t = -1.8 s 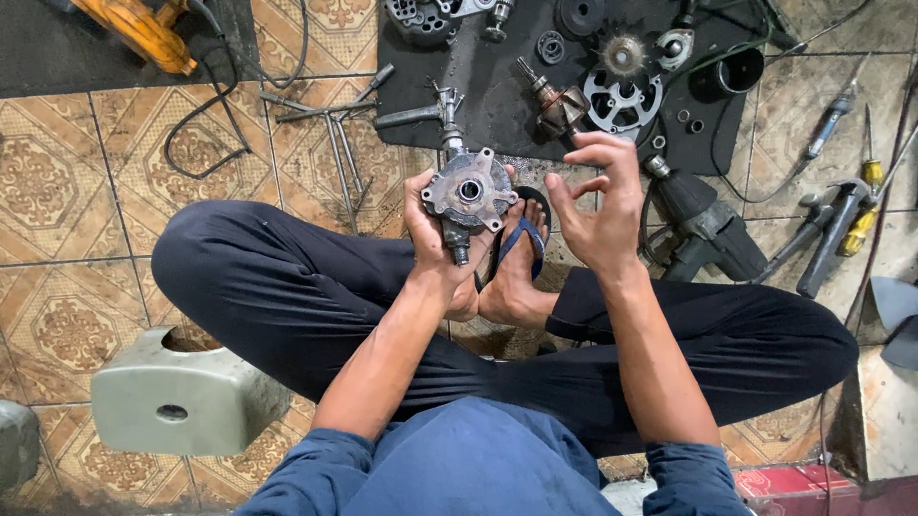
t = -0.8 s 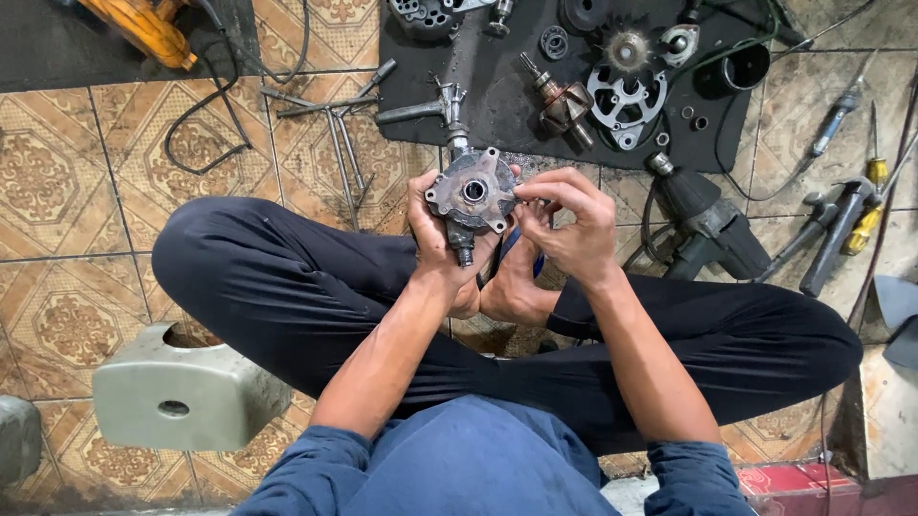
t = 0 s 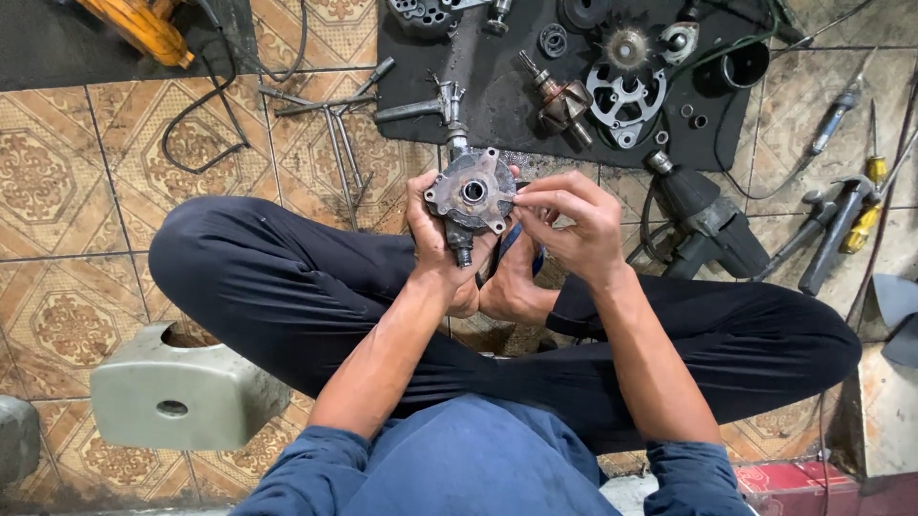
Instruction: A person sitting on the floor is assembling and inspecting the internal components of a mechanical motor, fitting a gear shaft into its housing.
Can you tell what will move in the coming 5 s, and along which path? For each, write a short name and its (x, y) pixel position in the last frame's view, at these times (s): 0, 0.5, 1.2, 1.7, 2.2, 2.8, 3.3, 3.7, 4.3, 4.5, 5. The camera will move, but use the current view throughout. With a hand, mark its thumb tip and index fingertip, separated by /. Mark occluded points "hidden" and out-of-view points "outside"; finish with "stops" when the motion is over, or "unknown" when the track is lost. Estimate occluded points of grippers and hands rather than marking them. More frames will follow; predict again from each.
round metal pump housing with pipe fittings: (473, 192) (473, 192) (485, 199) (487, 203) (487, 204) (492, 208) (493, 211) (495, 213) (490, 211) stops
left hand: (436, 162)/(472, 157) (433, 161)/(474, 158) (472, 193)/(482, 163) (484, 194)/(467, 159) (478, 193)/(457, 157) (485, 192)/(469, 156) (477, 197)/(463, 162) (471, 202)/(458, 167) (472, 195)/(477, 163) (468, 197)/(469, 169) (487, 190)/(476, 153)
right hand: (518, 202)/(517, 200) (521, 200)/(512, 203) (502, 206)/(501, 188) (507, 203)/(508, 201) (505, 206)/(504, 200) (516, 196)/(509, 196) (513, 198)/(503, 204) (511, 202)/(506, 206) (517, 205)/(506, 206) (508, 209)/(502, 201) (513, 208)/(510, 213)

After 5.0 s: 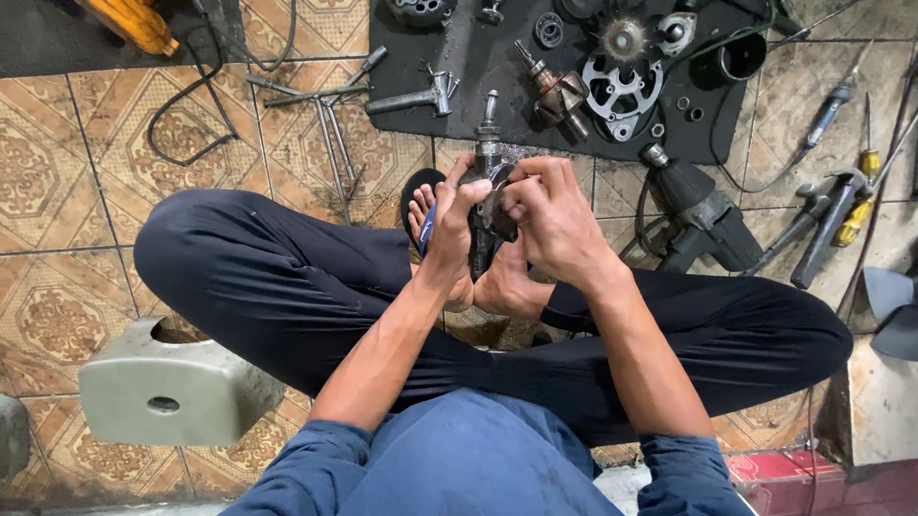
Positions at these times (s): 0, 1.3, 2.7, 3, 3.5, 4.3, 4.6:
round metal pump housing with pipe fittings: (491, 199) (514, 189) (520, 97) (532, 112) stops
left hand: (489, 182)/(478, 144) (492, 138)/(509, 140) (547, 174)/(544, 155) (654, 421)/(644, 412) (631, 480)/(634, 473) (601, 476)/(615, 468) (591, 325)/(594, 298)
right hand: (516, 199)/(513, 205) (485, 229)/(527, 136) (506, 129)/(524, 97) (668, 114)/(672, 101) (776, 157)/(786, 152) (568, 144)/(566, 137) (590, 200)/(589, 179)

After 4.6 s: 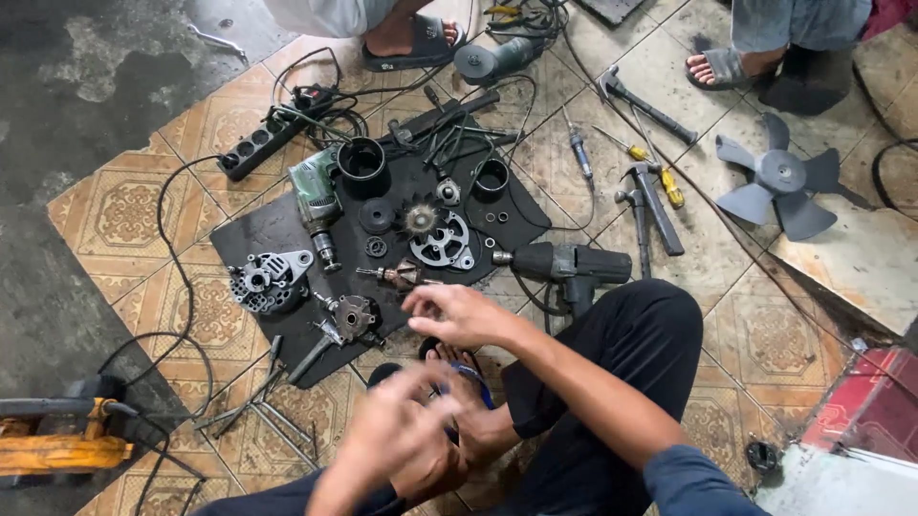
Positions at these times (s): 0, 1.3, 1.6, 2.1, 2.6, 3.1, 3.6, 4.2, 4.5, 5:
left hand: (453, 416)/(449, 392) (410, 366)/(399, 346) (409, 365)/(398, 341) (409, 362)/(385, 327) (405, 345)/(377, 309) (401, 341)/(377, 306) (392, 328)/(366, 292) (393, 323)/(356, 284) stops
right hand: (417, 325)/(411, 311) (420, 317)/(413, 303) (420, 315)/(413, 300) (422, 308)/(416, 297) (435, 282)/(429, 273) (434, 276)/(429, 267) (432, 278)/(426, 266) (423, 289)/(416, 272) stops

